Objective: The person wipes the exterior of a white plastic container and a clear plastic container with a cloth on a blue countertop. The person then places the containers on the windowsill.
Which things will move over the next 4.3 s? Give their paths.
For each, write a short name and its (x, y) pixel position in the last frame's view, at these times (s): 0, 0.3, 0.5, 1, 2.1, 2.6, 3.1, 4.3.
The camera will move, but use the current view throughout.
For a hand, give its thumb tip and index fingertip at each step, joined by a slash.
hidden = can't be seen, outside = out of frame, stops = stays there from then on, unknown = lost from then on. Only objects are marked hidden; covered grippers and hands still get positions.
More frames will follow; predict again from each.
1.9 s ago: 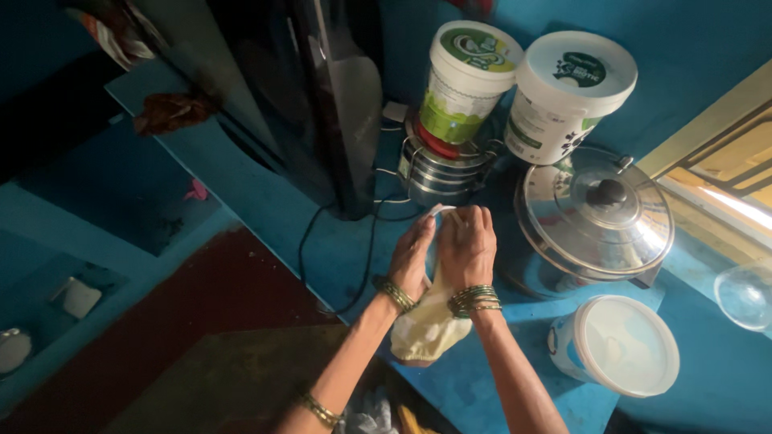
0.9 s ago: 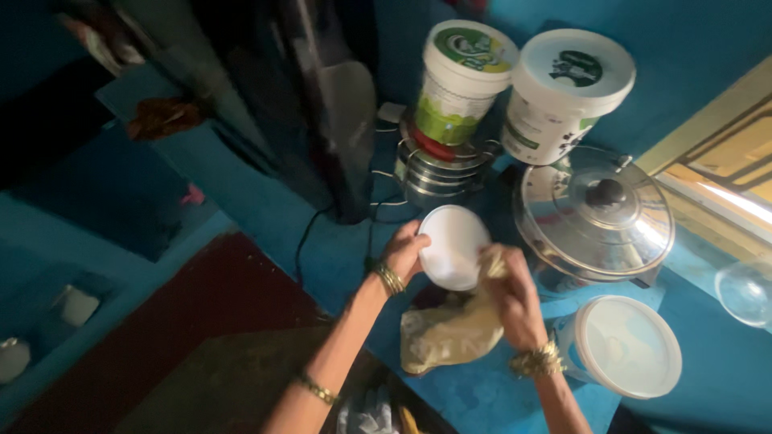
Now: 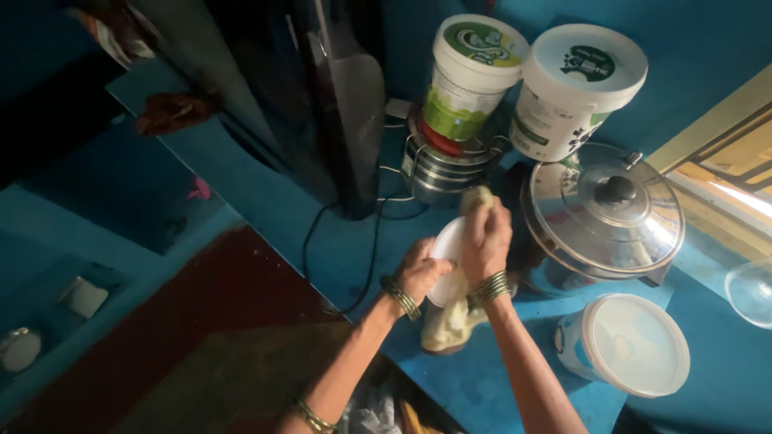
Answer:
round white and blue curd lid: (449, 256) (440, 244) (450, 239) (439, 239) (446, 238) (436, 237) (440, 227) (607, 190)
pale yellow cloth: (454, 313) (431, 321) (423, 321) (428, 316) (445, 297) (434, 300) (419, 299) (610, 301)
left hand: (449, 265)/(456, 258) (420, 226)/(440, 229) (412, 217)/(443, 227) (420, 217)/(444, 214) (435, 227)/(440, 218) (422, 215)/(441, 203) (409, 207)/(428, 200) (622, 227)/(683, 221)
right hand: (482, 207)/(476, 205) (452, 243)/(465, 229) (435, 271)/(422, 243) (460, 233)/(467, 201) (464, 233)/(480, 191) (449, 248)/(448, 202) (447, 277)/(454, 257) (688, 237)/(673, 230)

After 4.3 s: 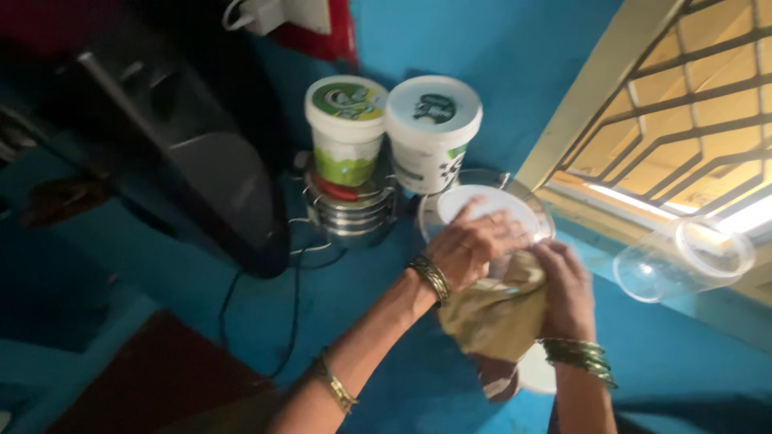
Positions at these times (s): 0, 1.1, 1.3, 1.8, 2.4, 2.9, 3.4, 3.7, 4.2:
pale yellow cloth: (497, 316) (487, 313) (484, 316) (478, 324) outside (502, 432) (427, 426) (355, 385) (383, 363)
white and blue plastic curd tub: (538, 368) (538, 368) (538, 368) (538, 368) (538, 368) (537, 350) (450, 329) (386, 302) (389, 303)
left hand: (492, 248)/(535, 235) (486, 237)/(503, 216) (482, 238)/(508, 212) (500, 258)/(509, 221) (495, 354)/(514, 338) (500, 349)/(496, 308) (430, 326)/(425, 290) (369, 290)/(375, 261) (386, 277)/(402, 260)
right hand: (543, 248)/(534, 243) (523, 239)/(512, 238) (522, 243)/(508, 242) (511, 255)/(500, 254) (552, 392)/(546, 394) (512, 398)/(496, 372) (440, 388)/(427, 360) (373, 350)/(366, 323) (417, 357)/(391, 330)

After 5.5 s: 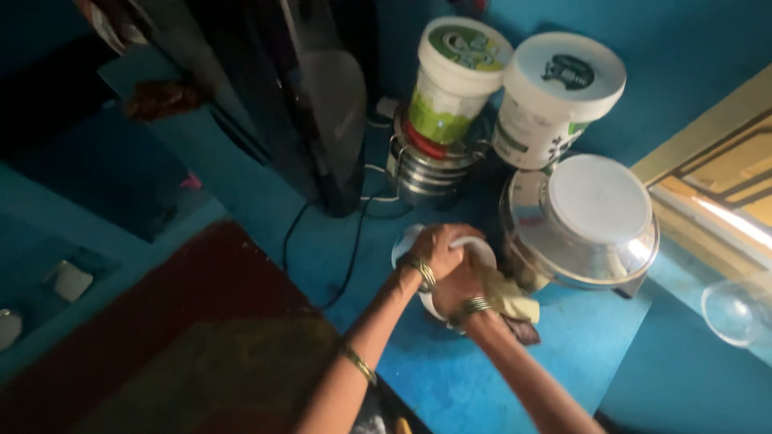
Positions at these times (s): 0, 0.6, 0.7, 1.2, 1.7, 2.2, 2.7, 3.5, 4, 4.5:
pale yellow cloth: (507, 299) (486, 286) (487, 285) (485, 284) (485, 307) (497, 328) (455, 334) (427, 321) (426, 305) (444, 320)
white and blue plastic curd tub: (446, 268) (444, 265) (443, 260) (445, 263) (446, 269) (442, 264) (431, 262) (406, 248) (399, 251) (413, 239)
left hand: (456, 245)/(479, 233) (442, 240)/(469, 228) (442, 239)/(468, 228) (445, 242)/(469, 229) (452, 247)/(473, 236) (434, 241)/(446, 207) (454, 270)/(431, 258) (427, 241)/(422, 223) (420, 232)/(413, 231) (445, 243)/(438, 241)
right hand: (440, 276)/(441, 251) (418, 253)/(424, 241) (419, 253)/(426, 243) (417, 256)/(423, 246) (425, 272)/(420, 259) (425, 306)/(431, 293) (458, 303)/(463, 288) (432, 281)/(453, 246) (419, 285)/(440, 253) (451, 233)/(451, 209)

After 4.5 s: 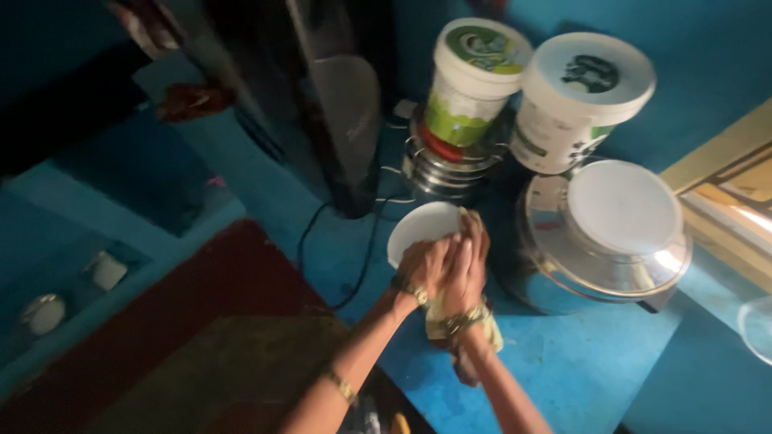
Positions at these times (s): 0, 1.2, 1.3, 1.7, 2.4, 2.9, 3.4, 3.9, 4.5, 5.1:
pale yellow cloth: (458, 328) (431, 314) (440, 320) (419, 329) (423, 323) (446, 328) (435, 335) (440, 335) (447, 330) (446, 323)
white and blue plastic curd tub: (429, 245) (411, 257) (412, 260) (394, 261) (408, 259) (407, 263) (411, 263) (417, 268) (415, 264) (416, 261)
left hand: (462, 250)/(455, 247) (436, 238)/(425, 228) (435, 250)/(425, 235) (433, 245)/(418, 222) (410, 227)/(402, 216) (440, 252)/(436, 236) (440, 246)/(433, 232) (442, 254)/(434, 247) (452, 258)/(445, 253) (451, 259)/(445, 248)
right hand: (468, 240)/(469, 216) (456, 257)/(455, 244) (456, 252)/(452, 242) (432, 269)/(438, 241) (439, 271)/(443, 244) (454, 238)/(444, 226) (459, 255)/(468, 235) (475, 271)/(474, 263) (466, 247)/(465, 230) (459, 239)/(454, 224)

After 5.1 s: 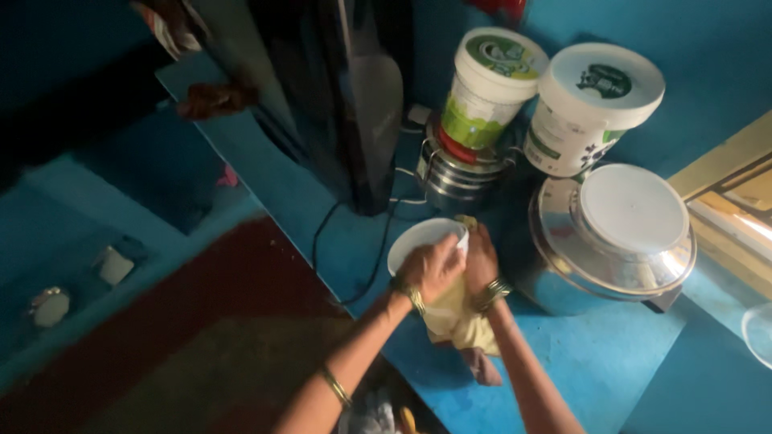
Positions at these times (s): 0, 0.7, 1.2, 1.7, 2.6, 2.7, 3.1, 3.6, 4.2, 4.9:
pale yellow cloth: (456, 318) (445, 328) (447, 336) (437, 309) (462, 329) (461, 325) (467, 322) (463, 324) (473, 317) (449, 309)
white and blue plastic curd tub: (428, 256) (428, 257) (415, 273) (423, 253) (449, 258) (446, 257) (441, 266) (442, 254) (436, 242) (450, 250)
left hand: (463, 253)/(457, 244) (467, 261)/(459, 241) (467, 250)/(446, 254) (409, 231)/(409, 238) (423, 226)/(428, 231) (417, 226)/(422, 236) (417, 238)/(420, 242) (431, 242)/(427, 240) (449, 277)/(454, 267) (425, 229)/(430, 229)
right hand: (470, 236)/(464, 221) (463, 261)/(465, 247) (462, 275)/(460, 259) (471, 268)/(469, 254) (511, 253)/(470, 250) (506, 263)/(466, 264) (509, 258)/(484, 239) (499, 252)/(465, 278) (507, 262)/(495, 260) (432, 300)/(441, 260)

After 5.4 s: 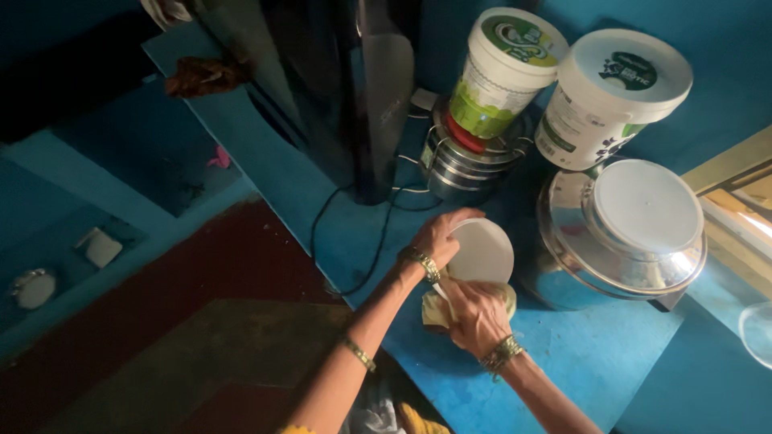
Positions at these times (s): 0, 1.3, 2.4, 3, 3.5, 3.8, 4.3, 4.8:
pale yellow cloth: (449, 309) (448, 310) (429, 318) (406, 319) (396, 307) (404, 317) (408, 321) (411, 324)
left hand: (452, 237)/(481, 214) (483, 241)/(502, 234) (495, 250)/(513, 246) (485, 248)/(510, 242) (476, 242)/(512, 231) (476, 244)/(501, 225) (470, 240)/(492, 220) (465, 235)/(479, 213)
right hand: (446, 303)/(444, 280) (483, 282)/(477, 268) (448, 296)/(454, 285) (426, 286)/(442, 270) (436, 294)/(447, 281) (436, 291)/(447, 269) (442, 301)/(449, 288) (445, 301)/(452, 292)

